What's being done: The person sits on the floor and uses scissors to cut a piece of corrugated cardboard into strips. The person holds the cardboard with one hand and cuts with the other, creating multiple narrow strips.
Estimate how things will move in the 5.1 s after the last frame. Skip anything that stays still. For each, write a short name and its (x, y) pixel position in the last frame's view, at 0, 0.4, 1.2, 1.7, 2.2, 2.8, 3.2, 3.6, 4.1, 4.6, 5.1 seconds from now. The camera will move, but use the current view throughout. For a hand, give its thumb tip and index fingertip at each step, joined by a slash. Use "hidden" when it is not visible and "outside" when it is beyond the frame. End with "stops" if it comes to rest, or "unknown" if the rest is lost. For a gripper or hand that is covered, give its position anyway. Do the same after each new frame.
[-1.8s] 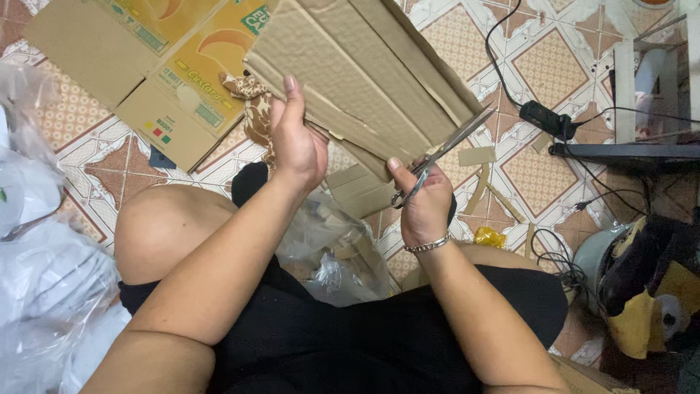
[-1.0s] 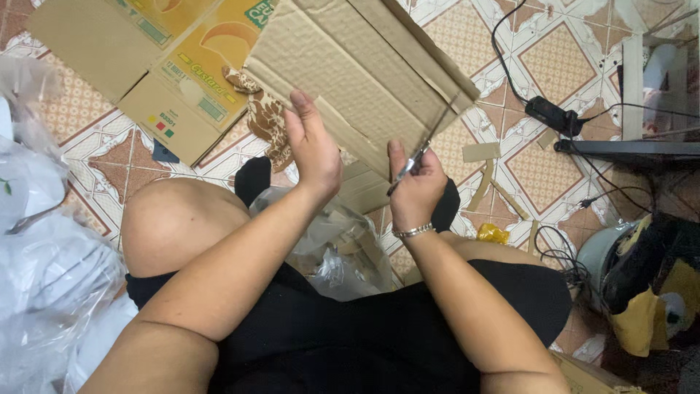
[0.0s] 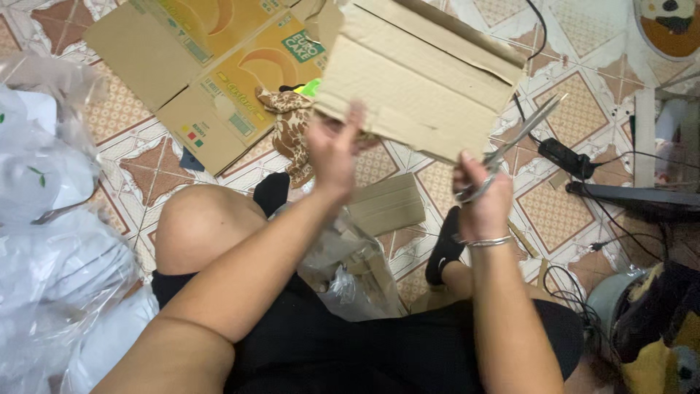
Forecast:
metal scissors: (499, 156) (529, 155) (390, 183) (406, 179) (409, 179) (410, 184) (409, 184) (417, 179) (419, 180) (415, 174) (434, 188)
brown corrugated cardboard piece: (418, 79) (432, 105) (404, 76) (424, 93) (422, 102) (436, 108) (426, 108) (436, 104) (436, 134) (434, 121) (394, 92)
left hand: (356, 105)/(356, 106) (377, 119)/(370, 91) (355, 93)/(326, 75) (372, 117)/(336, 95) (377, 124)/(353, 99) (382, 128)/(370, 106) (378, 116)/(375, 132) (388, 121)/(378, 133) (395, 138)/(398, 140) (385, 129)/(388, 138) (358, 98)/(354, 100)
right hand: (462, 157)/(463, 164) (492, 158)/(497, 168) (389, 196)/(383, 215) (396, 186)/(391, 216) (402, 180)/(393, 218) (395, 189)/(399, 225) (396, 187)/(392, 220) (411, 194)/(401, 206) (428, 171)/(405, 207) (407, 176)/(407, 208) (450, 185)/(429, 215)

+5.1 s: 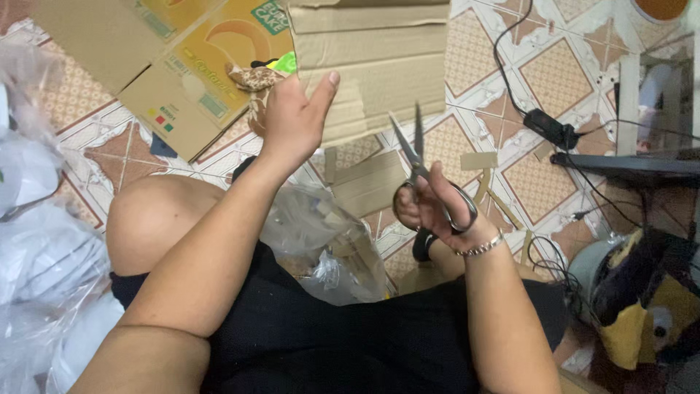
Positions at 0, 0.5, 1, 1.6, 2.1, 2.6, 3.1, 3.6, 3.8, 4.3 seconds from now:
metal scissors: (418, 170) (407, 156) (397, 160) (395, 158) (393, 161) (392, 164) (392, 157) (389, 160) (395, 156) (390, 160)
brown corrugated cardboard piece: (372, 66) (430, 120) (418, 122) (403, 144) (410, 148) (408, 148) (400, 164) (397, 167) (388, 173) (383, 172)
left hand: (333, 74)/(329, 76) (379, 122)/(382, 126) (366, 115)/(365, 117) (366, 116)/(366, 123) (368, 118)/(368, 121) (367, 115)/(368, 122) (370, 136)/(373, 138) (373, 140)/(373, 141) (377, 152)/(380, 152) (376, 142)/(377, 145)
right hand: (434, 167)/(413, 198) (420, 157)/(402, 193) (391, 165)/(390, 201) (402, 161)/(372, 193) (391, 168)/(381, 202) (390, 165)/(381, 199) (397, 151)/(376, 189) (391, 159)/(376, 193) (400, 156)/(368, 176) (385, 161)/(378, 195)

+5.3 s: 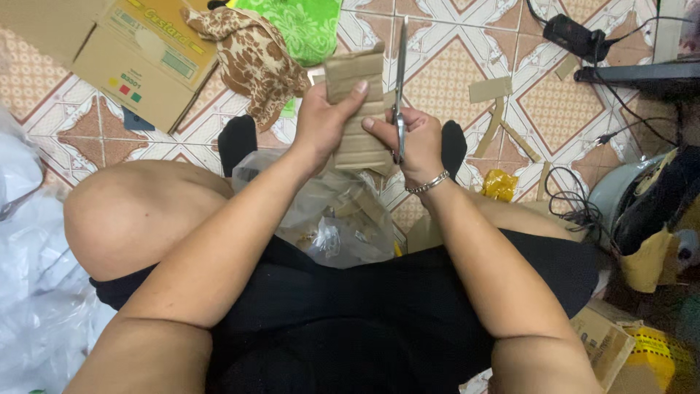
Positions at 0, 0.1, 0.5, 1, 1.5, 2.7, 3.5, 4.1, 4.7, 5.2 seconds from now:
metal scissors: (398, 96) (401, 97) (404, 117) (412, 66) outside (435, 70) (468, 61) (440, 79) (494, 45) (395, 106)
brown corrugated cardboard piece: (357, 109) (361, 108) (298, 58) (292, 65) (294, 47) (347, 81) (345, 66) (334, 42) (410, 130) outside
narrow plain cardboard strip: hidden hidden hidden hidden outside (380, 66) (408, 40) hidden hidden (292, 125)
left hand: (363, 85)/(365, 80) (359, 84)/(369, 85) (275, 10)/(316, 26) (252, 23)/(305, 33) outside/(318, 4) (381, 75)/(382, 49) (350, 42)/(363, 32) (301, 33)/(316, 14) (390, 150)/(393, 137) (306, 11)/(296, 17)
right hand: (366, 123)/(377, 127) (372, 120)/(381, 122) (385, 121)/(397, 130) (337, 112)/(340, 111) (388, 25)/(405, 24) (388, 107)/(411, 99) (407, 89)/(435, 86) (397, 94)/(414, 100) (453, 75)/(475, 74) (382, 114)/(380, 128)

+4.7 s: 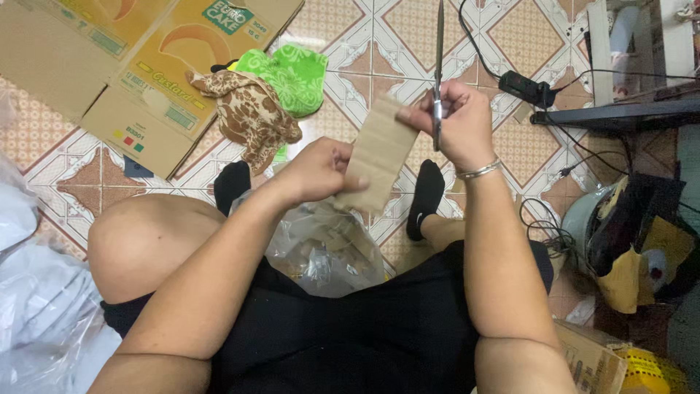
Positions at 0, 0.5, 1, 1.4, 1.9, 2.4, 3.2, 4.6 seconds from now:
metal scissors: (437, 85) (366, 138) (348, 128) (351, 126) (347, 126) (352, 124) (369, 119) (369, 121)
brown corrugated cardboard piece: (380, 155) (283, 32) (303, 47) (309, 46) (307, 55) (320, 59) (355, 74) (354, 104)
left hand: (364, 171)/(367, 163) (289, 64)/(282, 70) (307, 76)/(297, 77) (314, 76)/(314, 101) (312, 77)/(312, 109) (324, 82)/(320, 107) (350, 108)/(350, 125) (353, 103)/(360, 129)
right hand: (409, 109)/(427, 108) (356, 144)/(356, 157) (341, 144)/(347, 164) (344, 142)/(345, 164) (336, 145)/(349, 172) (342, 140)/(349, 171) (371, 124)/(356, 161) (366, 128)/(362, 171)

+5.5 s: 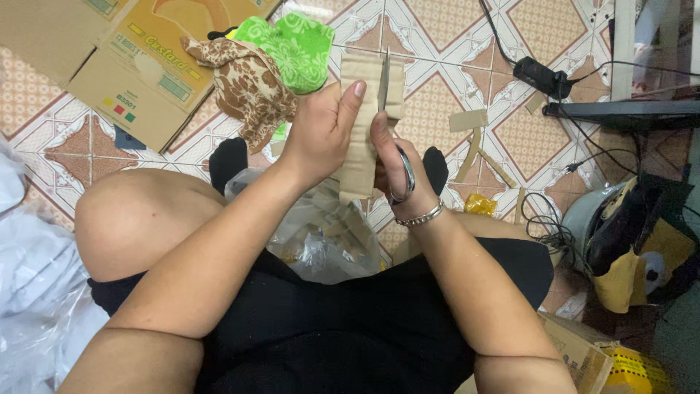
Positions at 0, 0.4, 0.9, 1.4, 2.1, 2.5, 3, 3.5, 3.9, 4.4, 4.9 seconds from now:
metal scissors: (383, 109) (377, 121) (376, 112) (411, 112) (474, 86) (389, 130) (379, 125) (374, 120) (384, 122) (373, 132) (368, 128)
brown corrugated cardboard piece: (366, 120) (362, 121) (358, 122) (321, 92) (410, 139) (312, 10) (354, 21) (346, 25) (364, 45) (347, 68) (347, 68)
left hand: (359, 85)/(352, 110) (357, 86)/(353, 109) (358, 93)/(352, 113) (309, 47)/(308, 79) (393, 170)/(394, 165) (340, 60)/(333, 83) (359, 85)/(349, 85) (352, 79)/(345, 92) (369, 106)/(352, 124) (336, 67)/(339, 84) (333, 69)/(337, 90)
right hand: (383, 116)/(360, 158) (367, 126)/(369, 172) (369, 118)/(368, 164) (389, 113)/(380, 143) (441, 92)/(437, 108) (377, 133)/(371, 149) (370, 136)/(363, 159) (363, 136)/(367, 174) (370, 132)/(366, 166) (364, 143)/(368, 179) (358, 146)/(363, 181)

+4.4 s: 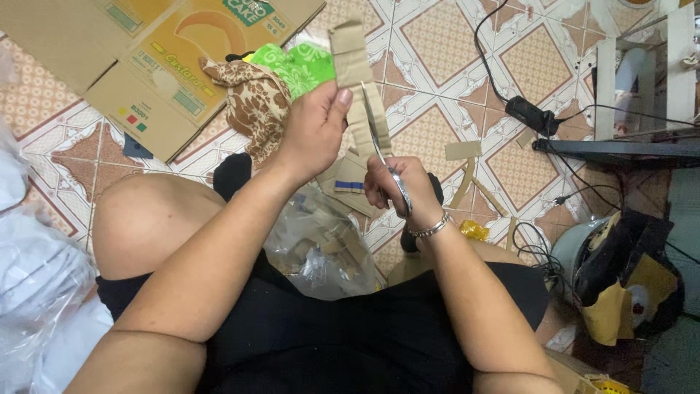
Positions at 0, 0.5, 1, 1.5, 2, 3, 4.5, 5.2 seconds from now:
metal scissors: (377, 148) (373, 144) (379, 135) (380, 137) (366, 148) (366, 150) (383, 147) (476, 151)
brown corrugated cardboard piece: (359, 90) (358, 90) (375, 106) (377, 113) (364, 116) (367, 132) (375, 154) (353, 144)
left hand: (350, 88)/(350, 103) (346, 90)/(348, 109) (366, 107)/(361, 119) (368, 115)/(358, 133) (347, 82)/(345, 105) (354, 106)/(349, 126) (376, 128)/(399, 152) (357, 108)/(354, 119)
right hand: (369, 157)/(370, 190) (363, 159)/(365, 193) (377, 146)/(362, 181) (375, 149)/(364, 180) (353, 160)/(357, 188) (353, 158)/(345, 182) (379, 159)/(367, 174) (460, 154)/(446, 175)

